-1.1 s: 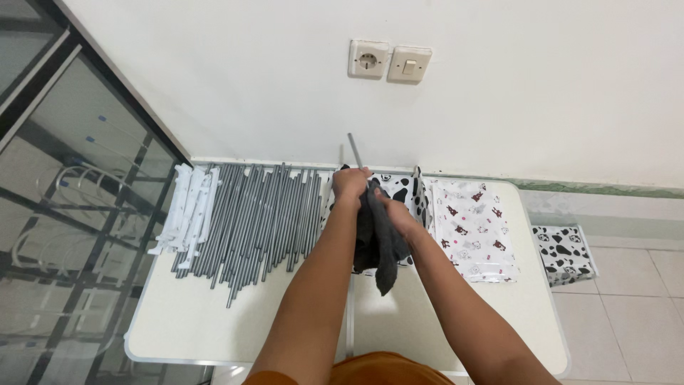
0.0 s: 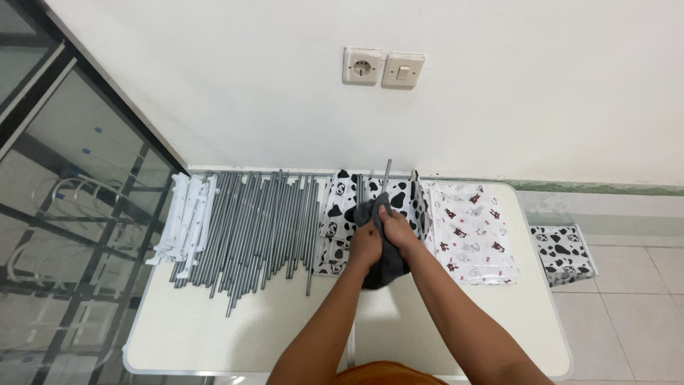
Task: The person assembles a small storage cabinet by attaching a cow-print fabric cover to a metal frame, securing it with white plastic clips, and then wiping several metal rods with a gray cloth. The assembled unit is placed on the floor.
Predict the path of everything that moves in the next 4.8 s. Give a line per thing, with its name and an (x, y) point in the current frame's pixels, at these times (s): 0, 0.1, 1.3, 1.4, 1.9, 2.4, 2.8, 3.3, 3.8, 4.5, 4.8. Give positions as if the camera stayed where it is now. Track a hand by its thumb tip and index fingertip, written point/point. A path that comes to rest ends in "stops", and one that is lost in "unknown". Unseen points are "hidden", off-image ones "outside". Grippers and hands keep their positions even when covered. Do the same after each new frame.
dark gray cloth: (383, 248) (387, 248) (398, 268) (397, 268) (400, 271) (394, 263) (378, 225) (383, 186) (387, 176) (382, 204) (377, 219)
gray metal rod: (379, 205) (383, 209) (373, 214) (371, 212) (370, 214) (356, 213) stops
gray metal rod: (360, 212) (360, 212) (360, 212) (360, 212) (360, 212) (368, 223) (378, 214) (386, 198) (393, 193) (392, 209) (387, 215)
left hand: (373, 224)/(376, 221) (378, 235)/(382, 226) (370, 229)/(366, 231) (367, 231)/(364, 231) (365, 237)/(364, 238) (366, 247)/(361, 247) (370, 228)/(375, 245) (377, 214)/(379, 235) (384, 208)/(388, 229) (390, 222)/(391, 242) (384, 226)/(383, 240)
right hand: (383, 205)/(377, 213) (386, 203)/(382, 211) (399, 230)/(402, 240) (399, 231)/(403, 242) (404, 234)/(405, 243) (412, 224)/(408, 237) (399, 190)/(388, 201) (401, 147)/(395, 164) (416, 147)/(399, 162) (391, 171)/(391, 184) (384, 194)/(387, 206)

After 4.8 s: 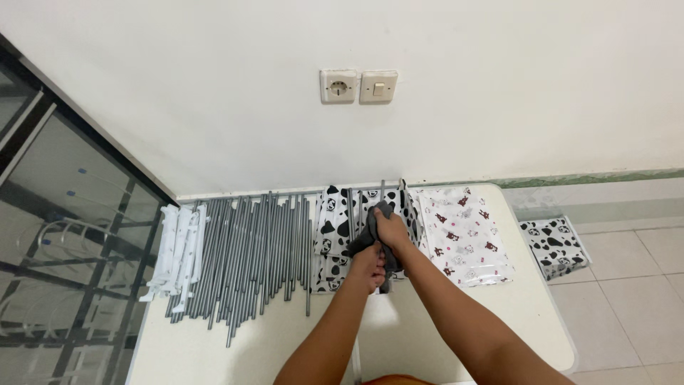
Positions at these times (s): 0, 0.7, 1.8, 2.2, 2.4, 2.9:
dark gray cloth: (373, 235) (378, 263) (392, 273) (399, 287) (401, 294) (421, 285)
gray metal rod: (383, 231) (387, 244) (372, 217) (369, 221) (369, 228) (363, 218)
left hand: (380, 242)/(381, 256) (369, 199)/(379, 202) (366, 202)/(370, 204) (374, 221)/(376, 226) (377, 232)/(385, 237) (373, 231)/(370, 235)
right hand: (377, 210)/(382, 221) (379, 215)/(370, 227) (380, 225)/(378, 242) (384, 238)/(381, 251) (386, 245)/(385, 260) (417, 239)/(412, 250)

